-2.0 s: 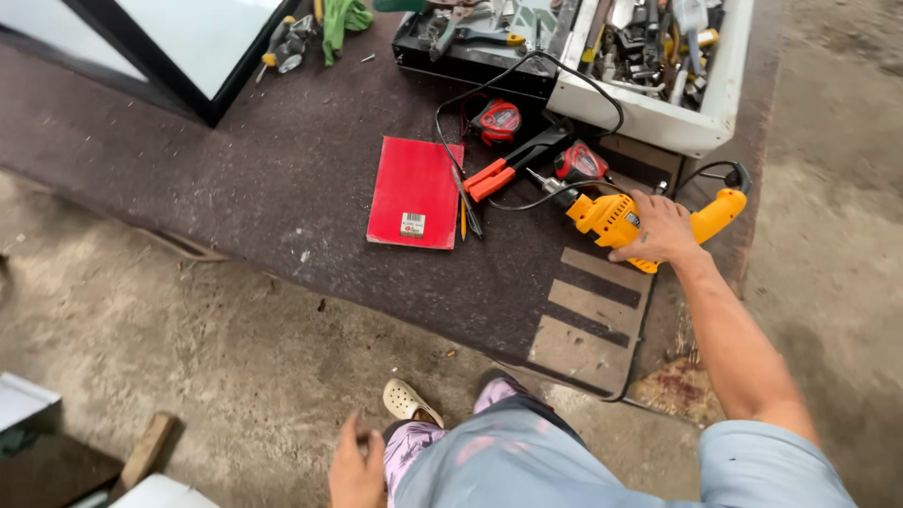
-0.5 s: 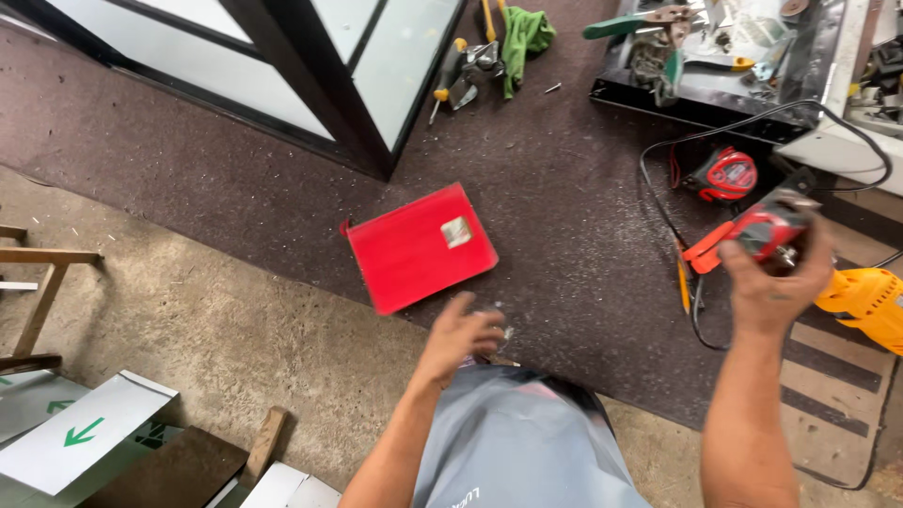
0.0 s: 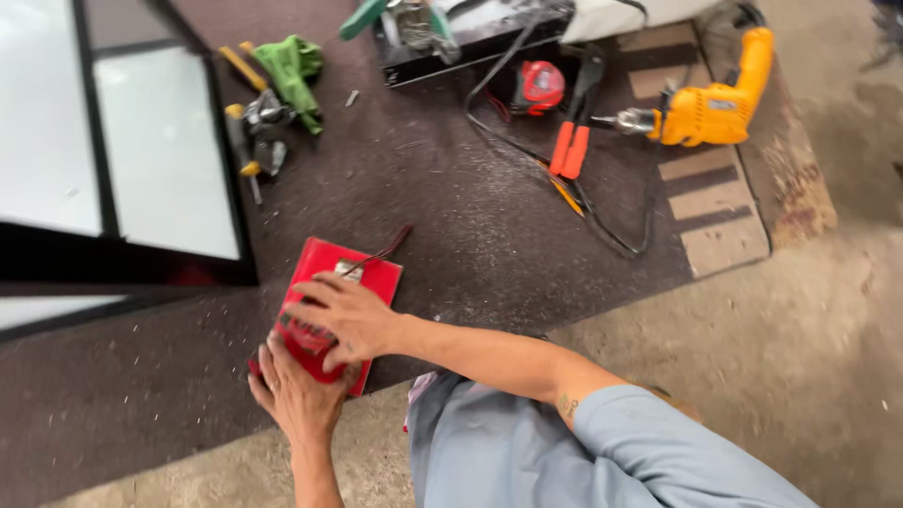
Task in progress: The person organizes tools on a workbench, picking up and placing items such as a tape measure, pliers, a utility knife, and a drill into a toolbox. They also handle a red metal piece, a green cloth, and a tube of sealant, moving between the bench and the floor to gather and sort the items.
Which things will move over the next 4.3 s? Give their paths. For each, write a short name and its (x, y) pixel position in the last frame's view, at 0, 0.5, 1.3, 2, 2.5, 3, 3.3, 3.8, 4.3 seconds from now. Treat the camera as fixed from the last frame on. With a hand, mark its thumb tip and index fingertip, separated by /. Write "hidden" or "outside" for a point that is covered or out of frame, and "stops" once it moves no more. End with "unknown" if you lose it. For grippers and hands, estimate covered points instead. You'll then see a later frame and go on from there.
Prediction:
red notebook: (336, 313) (310, 310) (304, 321) (326, 294) (326, 294) (326, 294) hidden hidden hidden
yellow pencil and grey pen: (567, 193) (546, 177) (356, 306) (337, 298) (337, 298) (337, 298) hidden hidden hidden
bunch of black and grey scraps: (267, 130) (267, 130) (267, 130) (254, 116) (419, 189) (501, 240) (576, 268) (815, 249) (895, 189)
left hand: (355, 365)/(272, 334) (355, 334)/(271, 353) (323, 375)/(263, 367) (314, 127)/(248, 81) (407, 175)/(407, 163) (481, 231)/(470, 213) (552, 241)/(579, 240) (809, 232)/(817, 238) (899, 158)/outside
right hand: (326, 362)/(291, 303) (543, 193)/(555, 171) (365, 323)/(363, 309) (452, 235)/(456, 215) (459, 221)/(474, 189) (522, 220)/(515, 206) (616, 249)/(603, 253) (852, 239)/(876, 220) outside

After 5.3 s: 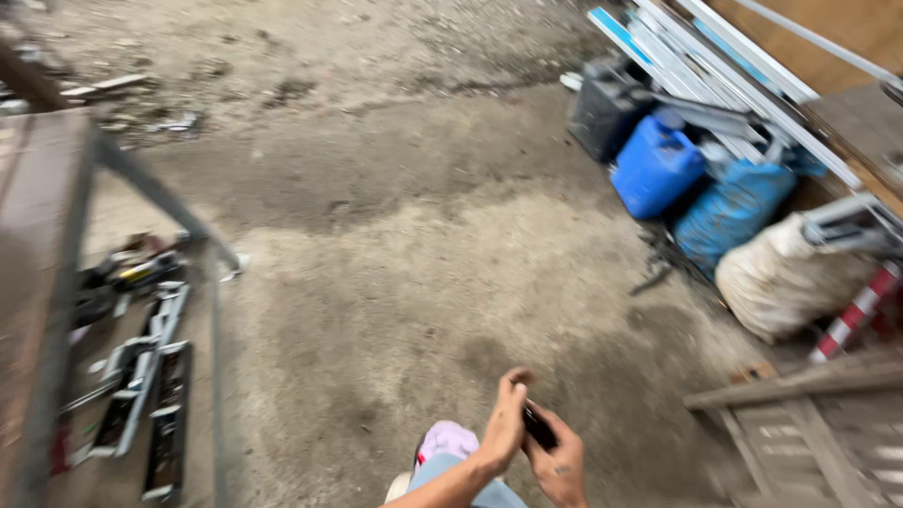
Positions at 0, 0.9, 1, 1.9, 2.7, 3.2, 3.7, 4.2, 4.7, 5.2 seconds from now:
bunch of black and grey scraps: (538, 426) (625, 281) (647, 257) hidden hidden hidden hidden hidden hidden hidden
left hand: (517, 389)/(526, 372) (562, 269)/(561, 264) (542, 274)/(539, 267) (543, 350)/(543, 356) outside outside outside outside outside outside
right hand: (522, 430)/(525, 402) (624, 278)/(625, 271) (644, 255)/(646, 251) (548, 305)/(543, 306) (451, 396)/(450, 396) outside outside outside outside outside

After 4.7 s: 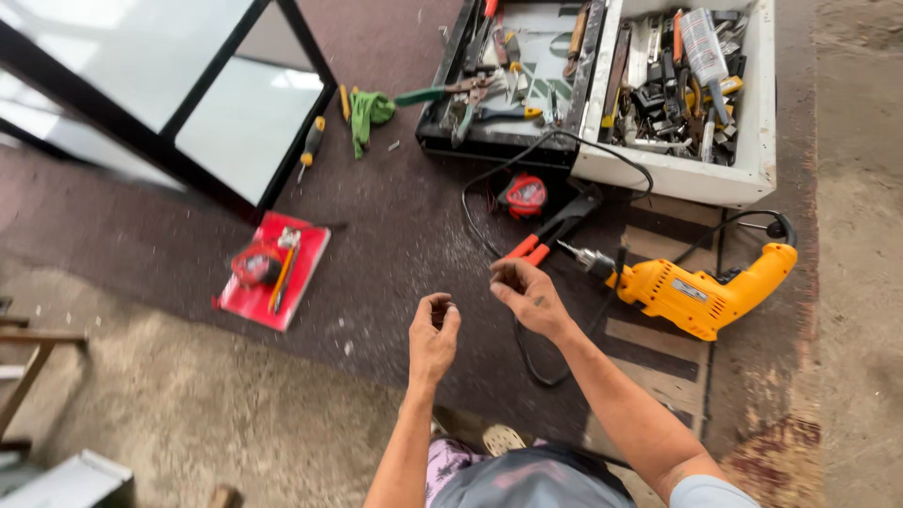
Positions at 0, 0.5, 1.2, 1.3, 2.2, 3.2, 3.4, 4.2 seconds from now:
green-handled tin snips: (459, 96) (478, 83) (404, 214) (404, 225) (445, 223) (501, 194) (568, 214) (701, 156)
left hand: (454, 307)/(449, 298) (393, 209)/(399, 206) (392, 217)/(413, 214) (391, 226)/(412, 219) (426, 230)/(427, 185) (486, 159)/(491, 141) (558, 146)/(556, 120) (527, 155)/(524, 137)
right hand: (494, 285)/(494, 267) (473, 114)/(488, 119) (410, 269)/(448, 230) (390, 295)/(447, 239) (417, 293)/(428, 273) (456, 245)/(480, 228) (519, 256)/(548, 244) (656, 221)/(702, 208)

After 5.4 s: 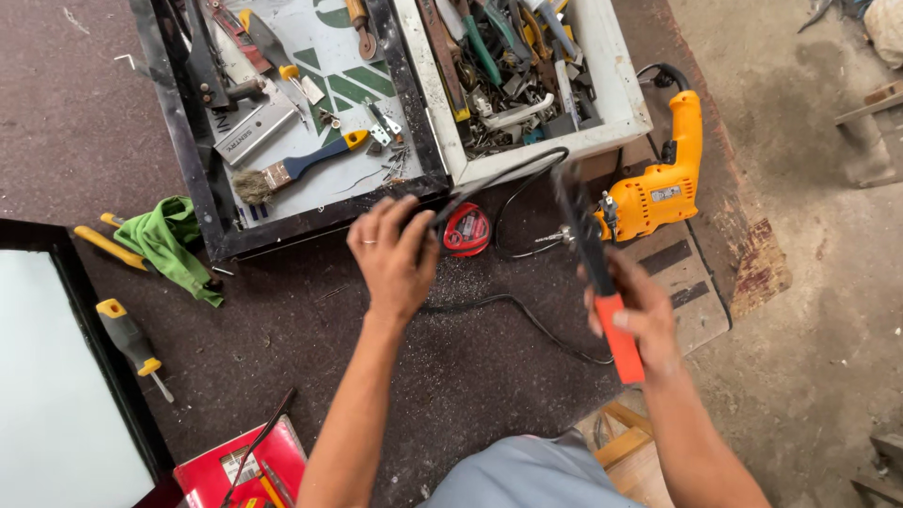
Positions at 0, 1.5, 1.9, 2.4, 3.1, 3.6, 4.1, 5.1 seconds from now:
red and black tape measure: (464, 230) (454, 236) stops
hand riveter with orange grips: (598, 275) (469, 53) stops
blue and yellow paintbrush: (296, 167) (293, 130) (266, 110) (349, 86) (523, 75) stops
left hand: (429, 233)/(425, 209) (295, 169)/(281, 150) (289, 147)/(253, 125) (391, 98)/(379, 110) (402, 112)/(400, 101) (357, 145)/(359, 115) (125, 175)/(95, 155) (324, 147)/(323, 134)
right hand: (613, 312)/(600, 245) (448, 276)/(454, 220) (445, 276)/(453, 220) (450, 274)/(456, 220) (447, 273)/(456, 223) stops

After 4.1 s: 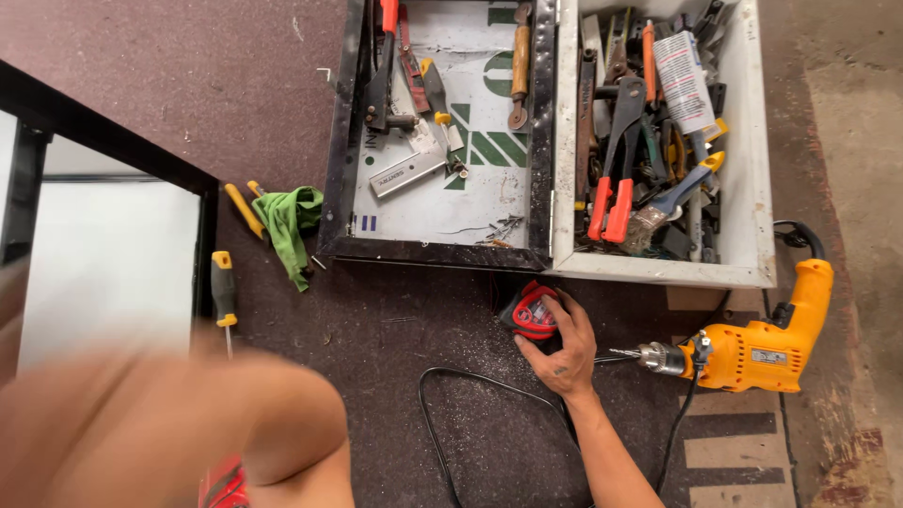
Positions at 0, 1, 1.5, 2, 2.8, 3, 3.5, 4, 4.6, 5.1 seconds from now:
red folding utility saw knife: (413, 80) (413, 80) (413, 80) (413, 80) (413, 80) (413, 80) (400, 60) (418, 87) (419, 83) (448, 169)
left hand: (313, 188)/(301, 168) (445, 193)/(448, 182) (260, 190)/(254, 181) (439, 199)/(443, 190) (229, 54)/(225, 36) (355, 98)/(357, 88) (426, 98)/(416, 93) (409, 115)/(391, 89) (426, 114)/(411, 102) (439, 207)/(441, 176)
right hand: (519, 339)/(545, 299) (516, 339)/(542, 297) (512, 338)/(538, 297) (516, 330)/(541, 290) (515, 330)/(539, 290) (515, 326)/(540, 285) (512, 322)/(538, 281) (512, 325)/(538, 283) (513, 325)/(540, 284) (516, 332)/(542, 291)

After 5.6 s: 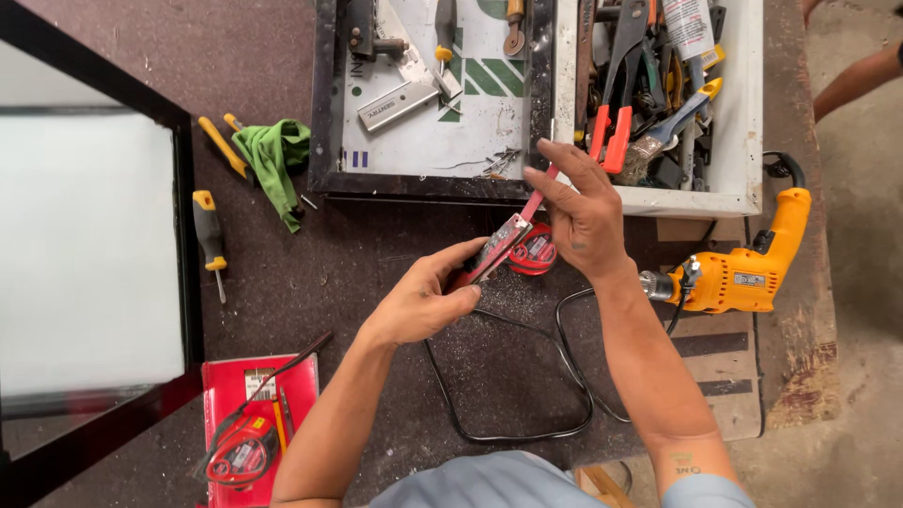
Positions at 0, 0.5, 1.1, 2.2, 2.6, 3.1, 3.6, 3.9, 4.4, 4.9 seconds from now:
red folding utility saw knife: (501, 246) (501, 270) (487, 253) (467, 254) (468, 271) (466, 265) (455, 259) (470, 270) (445, 288) (449, 311)
left hand: (478, 291)/(489, 241) (479, 308)/(494, 263) (477, 280)/(477, 245) (450, 273)/(463, 254) (470, 308)/(469, 254) (458, 309)/(459, 259) (428, 283)/(448, 252) (432, 289)/(427, 261) (369, 264)/(376, 242) (420, 254)/(400, 273)
right hand: (547, 191)/(532, 168) (520, 220)/(512, 193) (472, 287)/(481, 233) (478, 288)/(474, 263) (467, 299)/(472, 245) (459, 295)/(461, 252) (451, 295)/(465, 269) (456, 302)/(450, 295) (514, 329)/(500, 309) (532, 338)/(514, 325)

